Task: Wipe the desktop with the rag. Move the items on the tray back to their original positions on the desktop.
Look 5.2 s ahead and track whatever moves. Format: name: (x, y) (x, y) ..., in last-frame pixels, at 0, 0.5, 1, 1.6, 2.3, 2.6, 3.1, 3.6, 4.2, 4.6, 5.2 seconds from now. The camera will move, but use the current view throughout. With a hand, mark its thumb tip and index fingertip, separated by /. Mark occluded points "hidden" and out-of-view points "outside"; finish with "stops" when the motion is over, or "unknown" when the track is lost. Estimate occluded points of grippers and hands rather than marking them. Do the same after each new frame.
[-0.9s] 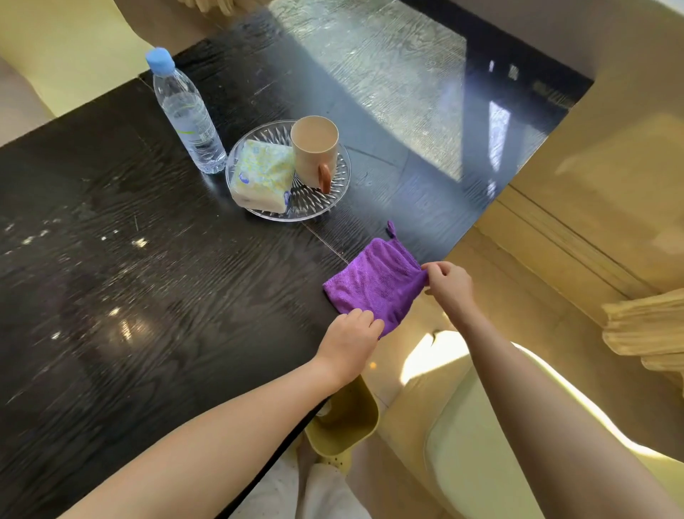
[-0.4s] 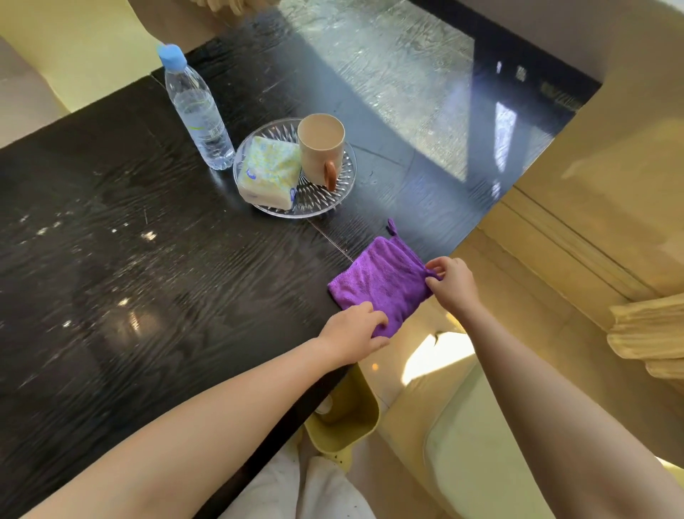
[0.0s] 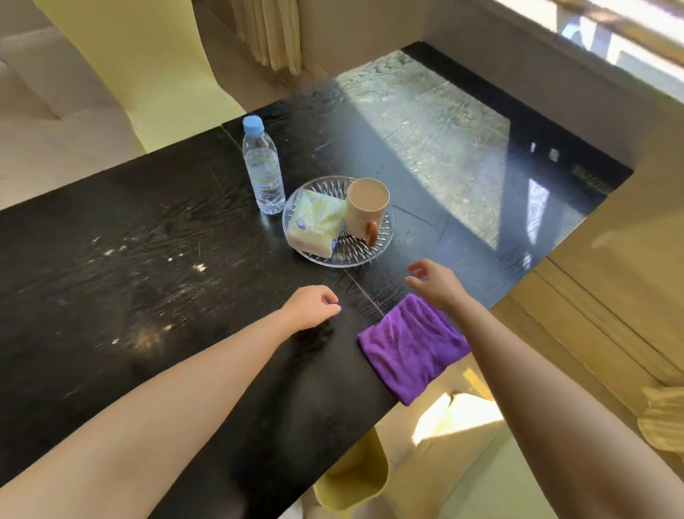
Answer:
green tissue pack: (316, 223) (317, 216) (317, 212) (217, 280) outside outside outside outside outside stops
beige mug with brown handle: (367, 209) (365, 205) (362, 206) (281, 250) (24, 354) outside outside outside outside stops
left hand: (339, 308)/(337, 304) (323, 230)/(297, 216) (326, 239)/(307, 222) (219, 302)/(195, 289) outside outside outside outside outside (73, 265)/(89, 261) (264, 186)/(244, 158)
right hand: (407, 278)/(410, 269) (369, 225)/(367, 239) (370, 225)/(364, 239) (302, 270)/(304, 292) (38, 374)/(43, 401) outside outside outside (14, 354)/(71, 341) (169, 250)/(215, 254) (359, 242)/(371, 245)

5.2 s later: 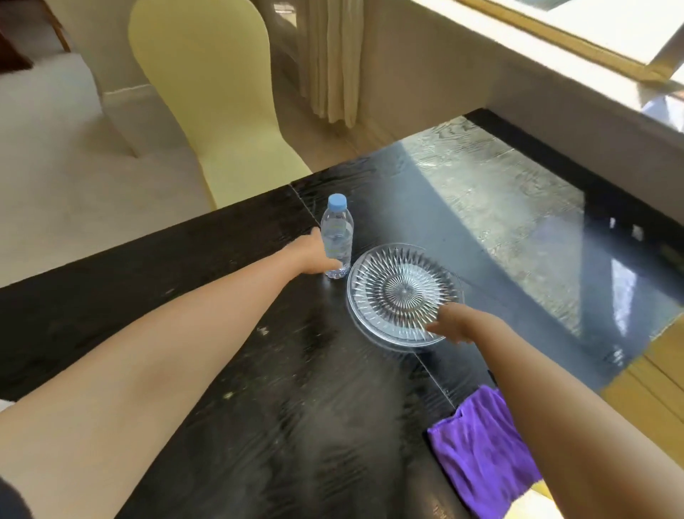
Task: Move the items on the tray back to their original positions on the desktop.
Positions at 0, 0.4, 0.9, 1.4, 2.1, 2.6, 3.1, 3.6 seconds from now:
water bottle with blue cap: (337, 239) (336, 236) (290, 256) (127, 326) outside outside outside (1, 476)
clear glass tray: (404, 293) (403, 294) (385, 289) (294, 307) (169, 381) (180, 379) (189, 376) (190, 377)
left hand: (342, 262)/(321, 230) (352, 237)/(327, 210) (301, 256)/(269, 231) (116, 341)/(67, 310) outside outside outside outside
right hand: (432, 323)/(442, 324) (446, 326)/(458, 325) (427, 320)/(430, 310) (332, 325)/(331, 313) (195, 401)/(192, 389) (207, 402)/(204, 396) (225, 392)/(223, 385) (225, 399)/(227, 394)

